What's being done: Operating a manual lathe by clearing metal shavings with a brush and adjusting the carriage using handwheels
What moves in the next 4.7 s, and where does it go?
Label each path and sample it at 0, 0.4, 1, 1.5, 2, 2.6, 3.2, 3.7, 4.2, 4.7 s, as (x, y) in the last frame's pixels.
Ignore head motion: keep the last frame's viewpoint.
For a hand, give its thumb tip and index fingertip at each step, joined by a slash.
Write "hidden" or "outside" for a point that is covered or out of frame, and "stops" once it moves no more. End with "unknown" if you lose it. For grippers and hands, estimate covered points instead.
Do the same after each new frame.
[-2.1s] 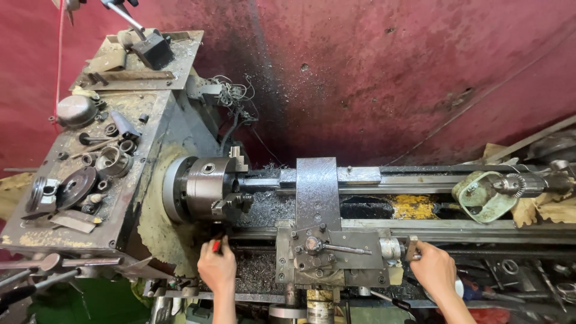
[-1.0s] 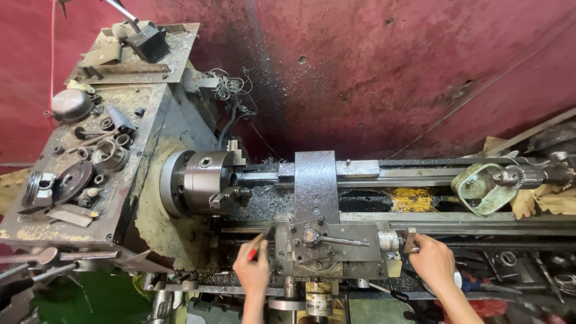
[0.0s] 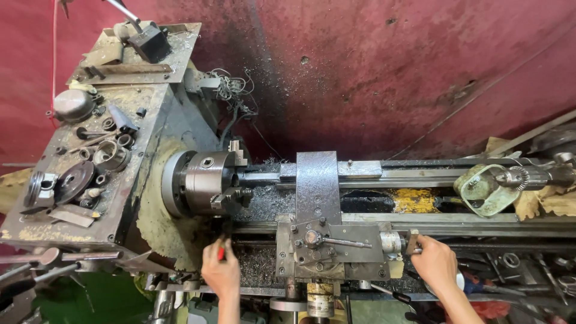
small red-handled brush: (222, 247) (273, 222) (258, 216) (267, 211) (282, 182) (345, 185) (507, 218) (514, 210) (503, 210) (514, 214)
left hand: (229, 242)/(221, 238) (280, 220)/(277, 215) (265, 214)/(264, 212) (274, 208)/(270, 205) (286, 183)/(284, 177) (348, 183)/(351, 172) (383, 240)/(371, 200) (282, 235)/(283, 217) (274, 239)/(275, 225) (276, 241)/(278, 229)
right hand: (422, 254)/(411, 245) (420, 252)/(413, 248) (422, 254)/(413, 247) (418, 252)/(411, 245) (421, 253)/(412, 245) (399, 218)/(394, 198) (499, 217)/(498, 214) (502, 204)/(504, 217) (493, 207)/(500, 217) (505, 207)/(511, 205)

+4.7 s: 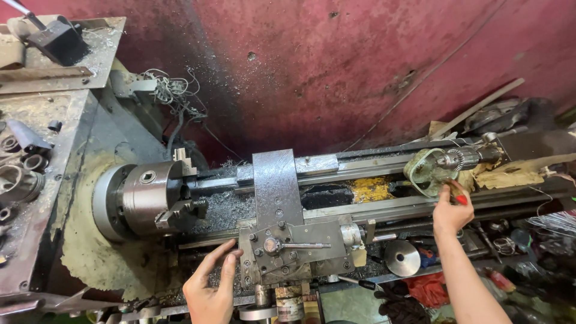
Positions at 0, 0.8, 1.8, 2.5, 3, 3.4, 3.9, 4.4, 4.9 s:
small red-handled brush: (455, 193) (452, 191) (259, 197) (226, 202) (237, 193) (246, 193) (245, 190) stops
left hand: (231, 256)/(233, 242) (229, 261)/(232, 247) (268, 214)/(253, 198) (228, 209)/(223, 201) (238, 200)/(234, 192) (246, 197)/(247, 190) (236, 200)/(243, 185) (238, 188)/(235, 188) (240, 192)/(241, 187)
right hand: (447, 187)/(452, 185) (442, 185)/(448, 188) (268, 199)/(263, 197) (378, 202)/(376, 194) (379, 225)/(371, 219) stops

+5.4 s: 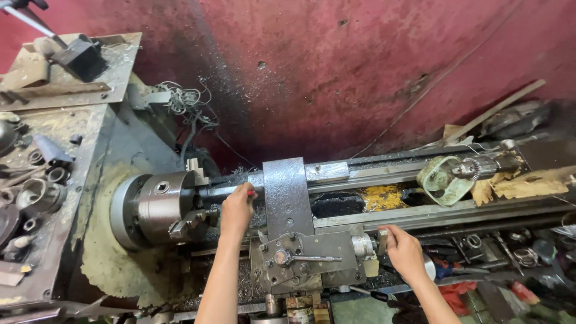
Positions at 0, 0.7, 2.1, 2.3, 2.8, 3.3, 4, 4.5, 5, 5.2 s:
small red-handled brush: (252, 192) (237, 203) (252, 198) (253, 198) (246, 196) (245, 192) (258, 191) (261, 193) (261, 192) (255, 194)
left hand: (254, 196)/(254, 195) (244, 204)/(242, 202) (256, 202)/(254, 196) (255, 201)/(255, 194) (244, 203)/(246, 195) (234, 204)/(242, 194) (246, 198)/(253, 192) (247, 201)/(257, 191) (253, 197)/(262, 194) (248, 201)/(257, 190)

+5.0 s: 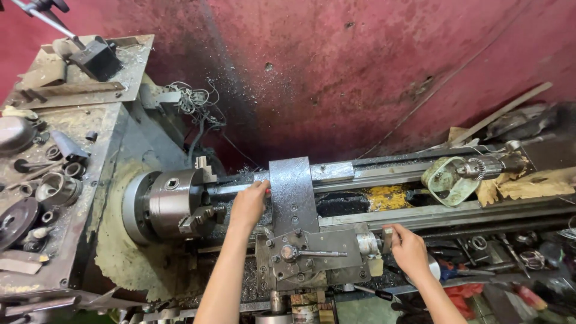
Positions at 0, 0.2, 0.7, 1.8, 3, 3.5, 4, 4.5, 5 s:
small red-handled brush: (267, 191) (262, 192) (259, 189) (252, 195) (244, 183) (243, 185) (246, 179) stops
left hand: (260, 195)/(268, 193) (255, 199)/(264, 188) (261, 196)/(262, 193) (257, 200)/(256, 196) (246, 186)/(239, 176) (247, 188)/(246, 190) (249, 183)/(248, 188) (249, 182)/(250, 182) (249, 179)/(249, 181)

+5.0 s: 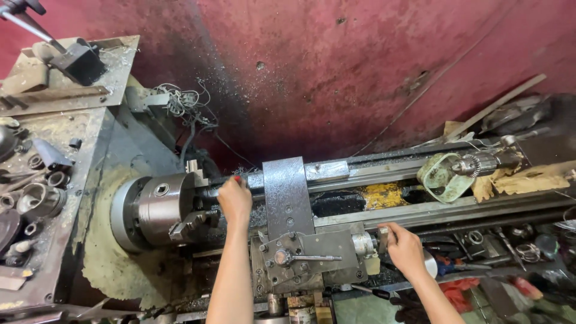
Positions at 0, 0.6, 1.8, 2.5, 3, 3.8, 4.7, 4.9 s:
small red-handled brush: (239, 178) (258, 185) (255, 204) (247, 207) (249, 209) (235, 209) (242, 211) (246, 207)
left hand: (242, 182)/(242, 184) (247, 200)/(254, 194) (252, 203)/(249, 204) (251, 207)/(247, 203) (253, 210)/(249, 203) (239, 210)/(233, 204) (245, 213)/(242, 207) (249, 209)/(246, 202)

